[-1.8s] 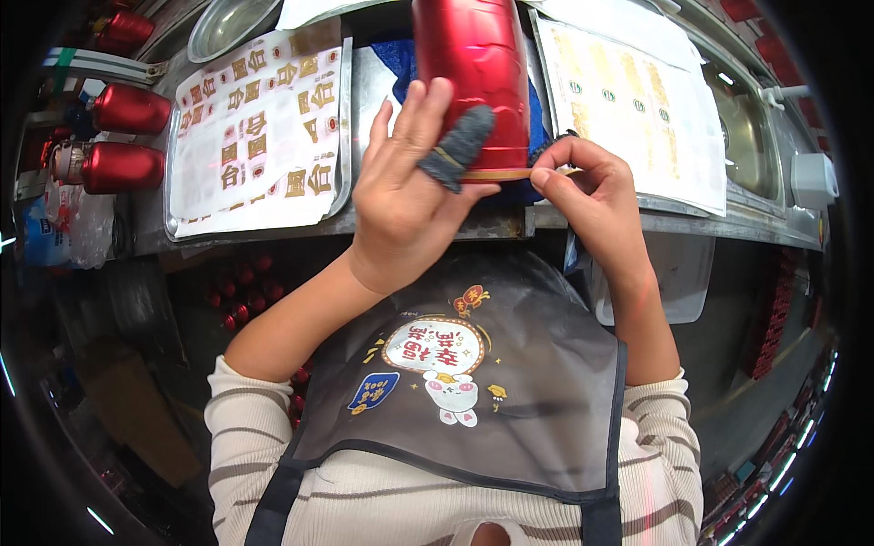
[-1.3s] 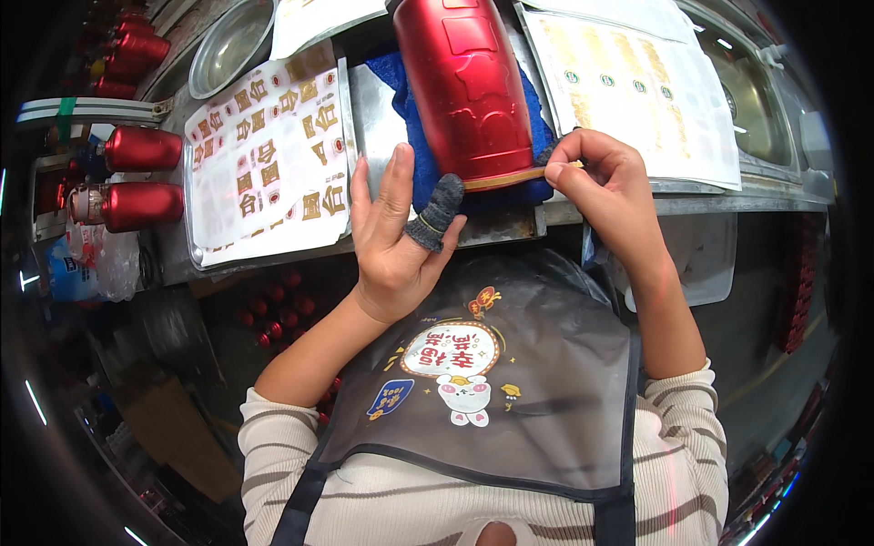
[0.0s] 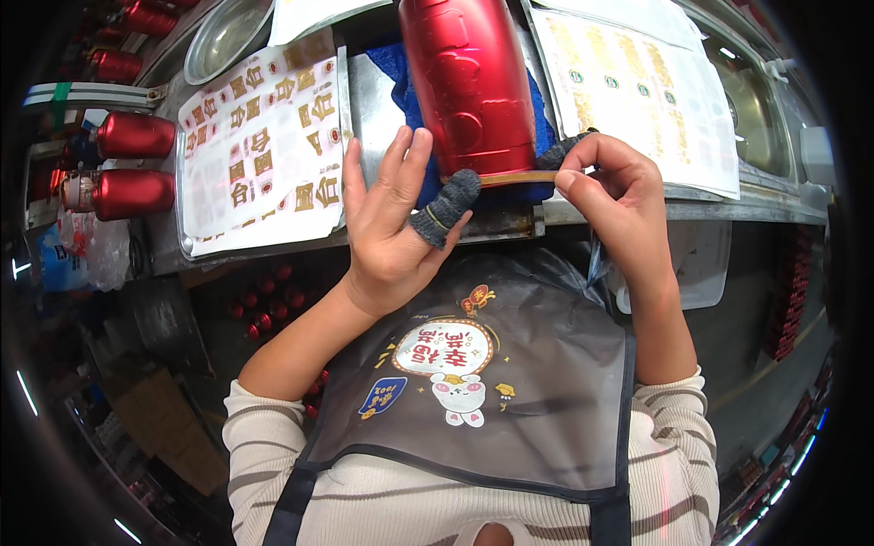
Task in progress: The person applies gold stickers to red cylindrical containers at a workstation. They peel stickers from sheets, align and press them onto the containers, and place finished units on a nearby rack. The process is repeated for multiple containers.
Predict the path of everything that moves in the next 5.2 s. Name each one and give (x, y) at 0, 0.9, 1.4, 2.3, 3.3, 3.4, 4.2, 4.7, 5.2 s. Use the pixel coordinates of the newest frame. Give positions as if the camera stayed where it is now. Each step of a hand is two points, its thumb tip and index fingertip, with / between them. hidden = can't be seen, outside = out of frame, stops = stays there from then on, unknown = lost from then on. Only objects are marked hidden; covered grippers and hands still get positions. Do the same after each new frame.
red metallic bottle: (467, 75) (463, 77) (465, 73) (462, 79) (461, 74) (462, 76) (464, 58) (466, 80) (465, 78)
thin gold strip sticker: (508, 177) (492, 179) (505, 178) (498, 184) (490, 179) (487, 182) (527, 174) (490, 178) (514, 172)
dark blue squeegee card: (595, 259) (584, 259) (588, 254) (591, 270) (576, 256) (578, 257) hidden hidden hidden
left hand: (453, 213)/(463, 182) (450, 223)/(431, 182) (454, 208)/(466, 177) (445, 219)/(435, 187) (478, 191)/(461, 119) (462, 207)/(441, 145) (504, 186)/(509, 141) (450, 232)/(434, 192) (456, 218)/(457, 191)
right hand: (561, 177)/(564, 181) (548, 177)/(550, 178) (557, 171)/(557, 177) (557, 182)/(561, 187) (538, 180)/(542, 180) (540, 183)/(546, 184) (544, 164)/(542, 168) (483, 187)/(539, 151) (491, 174)/(539, 155)

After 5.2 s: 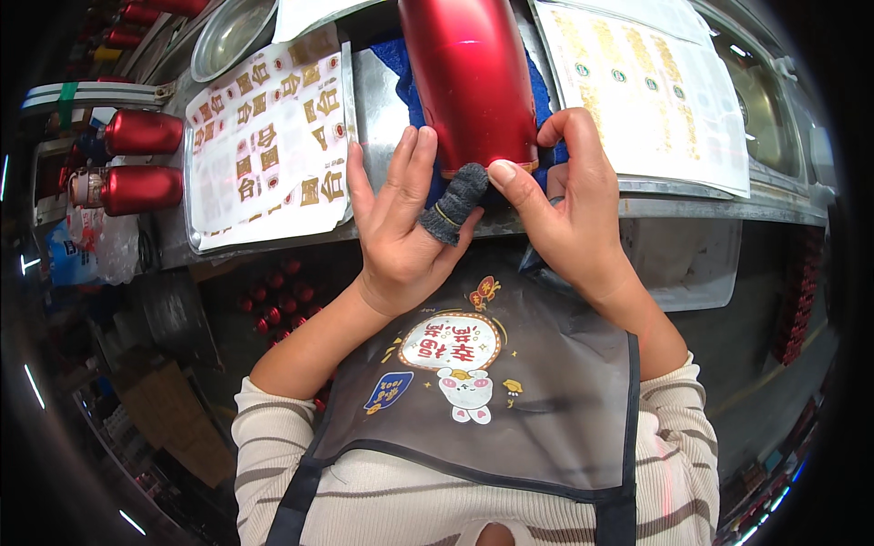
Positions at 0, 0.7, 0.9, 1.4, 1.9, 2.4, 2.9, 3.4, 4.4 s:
thin gold strip sticker: (519, 167) (484, 173) (498, 171) (511, 169) (511, 169) (486, 171) (498, 171) (510, 169) (486, 168)
dark blue squeegee card: hidden hidden hidden hidden hidden hidden (534, 249) (527, 249) (514, 249)
left hand: (461, 213)/(462, 185) (472, 186)/(436, 106) (455, 181)/(429, 109) (456, 170)/(436, 110) (466, 173)/(432, 105) (468, 173)/(434, 104) (471, 178)/(433, 110) (476, 230)/(462, 184) (454, 214)/(462, 170)
right hand: (495, 168)/(545, 149) (497, 189)/(539, 139) (476, 175)/(537, 129) (483, 163)/(536, 130) (492, 164)/(537, 134) (498, 163)/(536, 135) (515, 160)/(539, 139) (476, 167)/(536, 130) (504, 159)/(530, 131)

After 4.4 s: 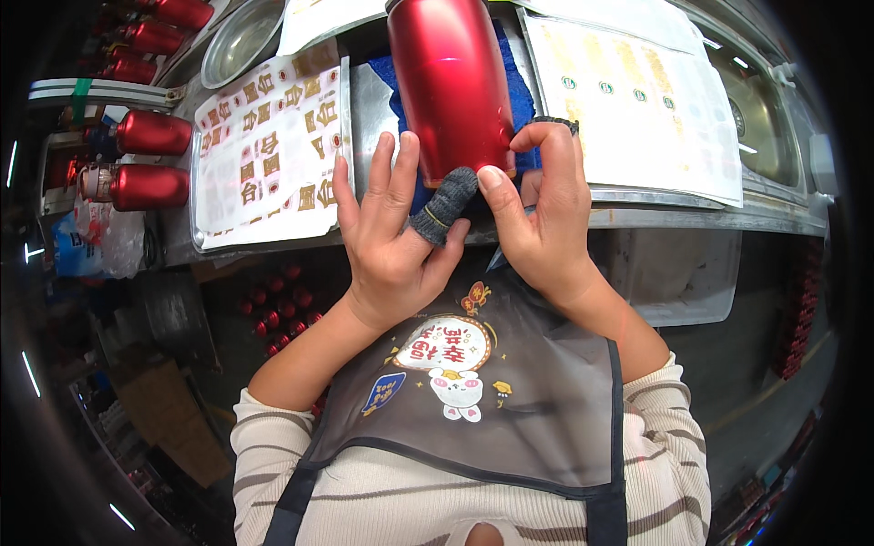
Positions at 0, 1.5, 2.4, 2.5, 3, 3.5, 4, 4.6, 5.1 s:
red metallic bottle: (451, 82) (449, 83) (456, 80) (470, 81) (450, 93) (429, 118) (437, 117) (454, 115) (474, 94)
thin gold strip sticker: (472, 179) (470, 180) (482, 178) (495, 181) (470, 204) (466, 233) (473, 227) (484, 225) (491, 208)
gold square-emblem label sticker: hidden hidden hidden hidden hidden (524, 4) outside (564, 2) outside
dark blue squeegee card: (497, 257) hidden hidden hidden (615, 97) (585, 61) (612, 65) (608, 34) (624, 24)
left hand: (443, 223)/(449, 180) (461, 183)/(431, 112) (434, 195)/(389, 117) (459, 197)/(396, 104) (478, 200)/(388, 82) (464, 222)/(367, 108) (475, 225)/(376, 104) (486, 224)/(384, 107) (494, 207)/(386, 91)
right hand: (489, 170)/(515, 143) (517, 228)/(510, 203) (479, 233)/(455, 215) (515, 236)/(491, 216) (587, 37)/(580, 24) (559, 19)/(537, 9) (586, 17)/(570, 9) (573, 1)/outside outside

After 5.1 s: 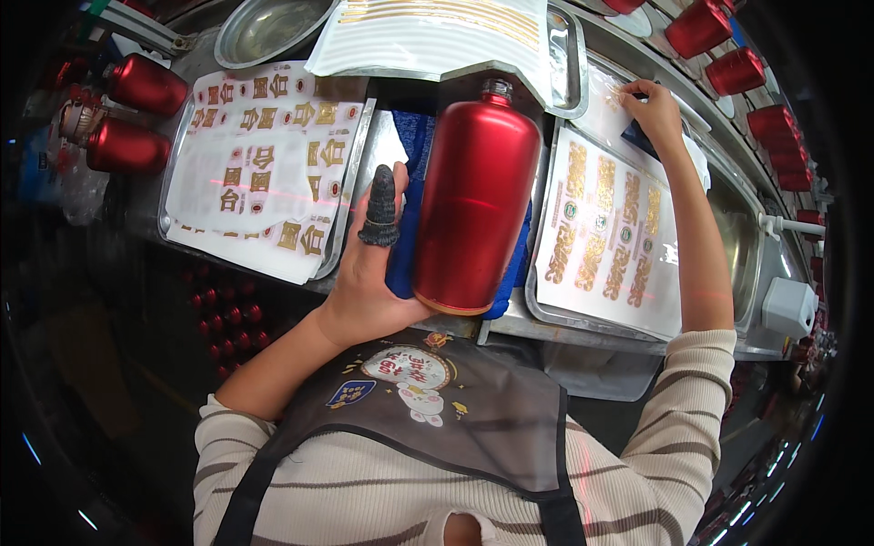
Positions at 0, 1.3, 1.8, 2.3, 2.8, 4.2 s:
gold square-emblem label sticker: (616, 100) (483, 200) (481, 189) (486, 191) (491, 194) (483, 192)
dark blue squeegee card: (639, 136) (586, 235) (569, 240) (517, 308) (517, 309) (517, 279)
left hand: (454, 298)/(399, 173) (464, 293)/(441, 182) (467, 223)/(444, 172) (467, 231)/(445, 172) (471, 220)/(451, 171) (470, 212)/(448, 148)
right hand: (624, 97)/(627, 92) (502, 175)/(508, 156) (520, 142)/(527, 129) (490, 229)/(543, 190) (493, 227)/(545, 190) (506, 186)/(542, 176)

